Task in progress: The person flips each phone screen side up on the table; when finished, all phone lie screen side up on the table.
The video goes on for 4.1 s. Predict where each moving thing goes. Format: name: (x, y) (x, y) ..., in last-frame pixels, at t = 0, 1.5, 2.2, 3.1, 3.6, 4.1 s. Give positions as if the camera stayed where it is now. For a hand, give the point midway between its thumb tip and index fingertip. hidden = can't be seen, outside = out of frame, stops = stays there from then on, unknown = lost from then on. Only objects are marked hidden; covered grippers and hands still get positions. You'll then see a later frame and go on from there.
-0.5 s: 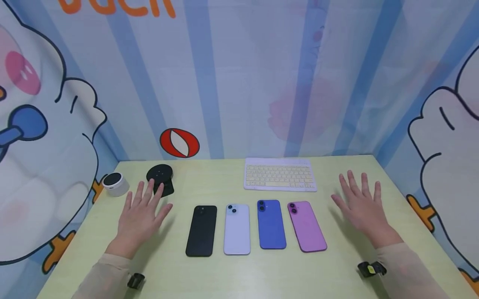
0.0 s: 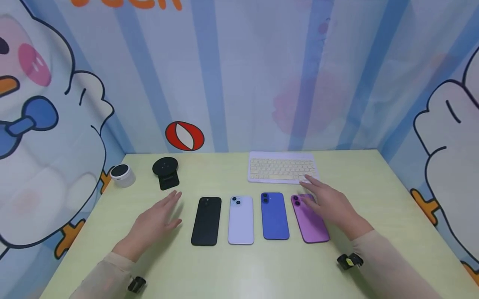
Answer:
left hand: (186, 202) (201, 225) (202, 225) (204, 221) (206, 219) (203, 213)
right hand: (296, 187) (221, 202) (219, 204) (216, 198) (213, 195) (208, 195)

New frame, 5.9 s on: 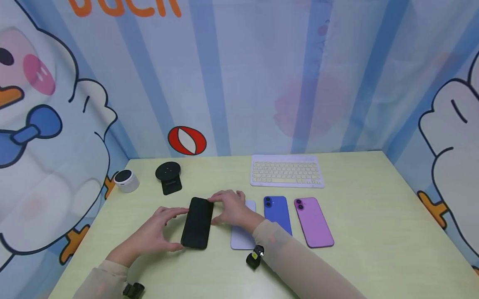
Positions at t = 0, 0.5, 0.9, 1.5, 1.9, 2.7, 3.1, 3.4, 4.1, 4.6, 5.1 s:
black phone: (198, 223) (199, 224) (200, 211) stops
pale lavender phone: (242, 229) (242, 229) (242, 229) (242, 229) (242, 229) (244, 223) (244, 224) (244, 223) (244, 219) stops
left hand: (192, 221) (191, 225) (193, 224) (213, 219) (230, 222) (236, 225) (237, 224) (236, 224) (239, 222) (242, 222) (242, 217)
right hand: (212, 207) (212, 207) (212, 207) (234, 209) (250, 208) (253, 207) (252, 207) (252, 205) (251, 200) (247, 200) (244, 200)

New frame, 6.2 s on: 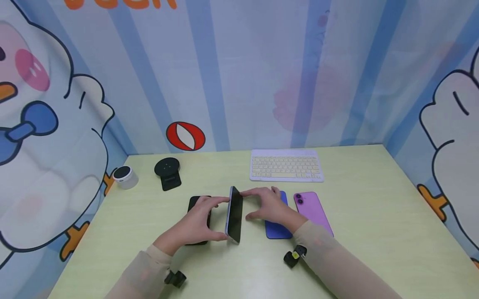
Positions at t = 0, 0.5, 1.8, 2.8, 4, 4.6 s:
left hand: (230, 211) (228, 215) (239, 215) (264, 219) (267, 216) (268, 217)
right hand: (242, 201) (245, 202) (259, 198) (281, 196) (283, 198) (280, 193)

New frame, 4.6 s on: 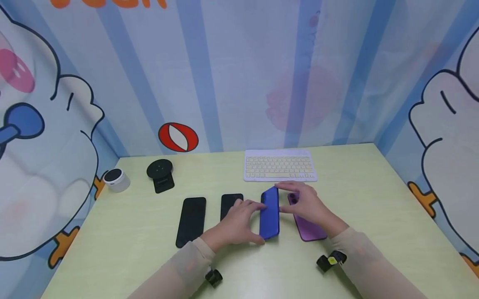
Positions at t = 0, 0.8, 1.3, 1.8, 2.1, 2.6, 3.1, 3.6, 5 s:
blue phone: (269, 213) (263, 212) (259, 213) (256, 214) (262, 216) (266, 219) (265, 212) stops
left hand: (263, 217) (261, 209) (257, 209) (250, 209) (251, 212) (254, 217) (255, 217) (272, 217) (292, 219)
right hand: (274, 193) (263, 193) (258, 192) (263, 199) (267, 200) (271, 201) (272, 199) (292, 195) (309, 201)

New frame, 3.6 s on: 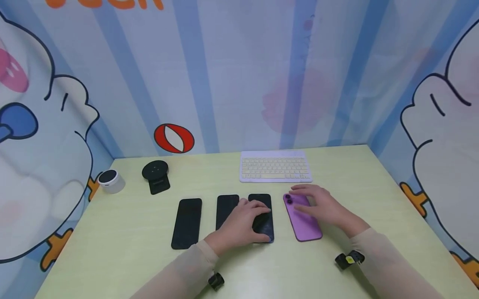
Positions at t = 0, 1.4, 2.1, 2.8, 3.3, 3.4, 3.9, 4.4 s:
pink phone: (302, 218) (303, 217) (303, 219) (301, 216) (297, 214) (296, 214) (292, 214) (289, 215)
left hand: (267, 217) (288, 219) (289, 221) (291, 220) (294, 215) (294, 214) (290, 213) (284, 213)
right hand: (287, 196) (304, 202) (306, 202) (302, 197) (296, 196) (295, 196) (290, 195) (289, 201)

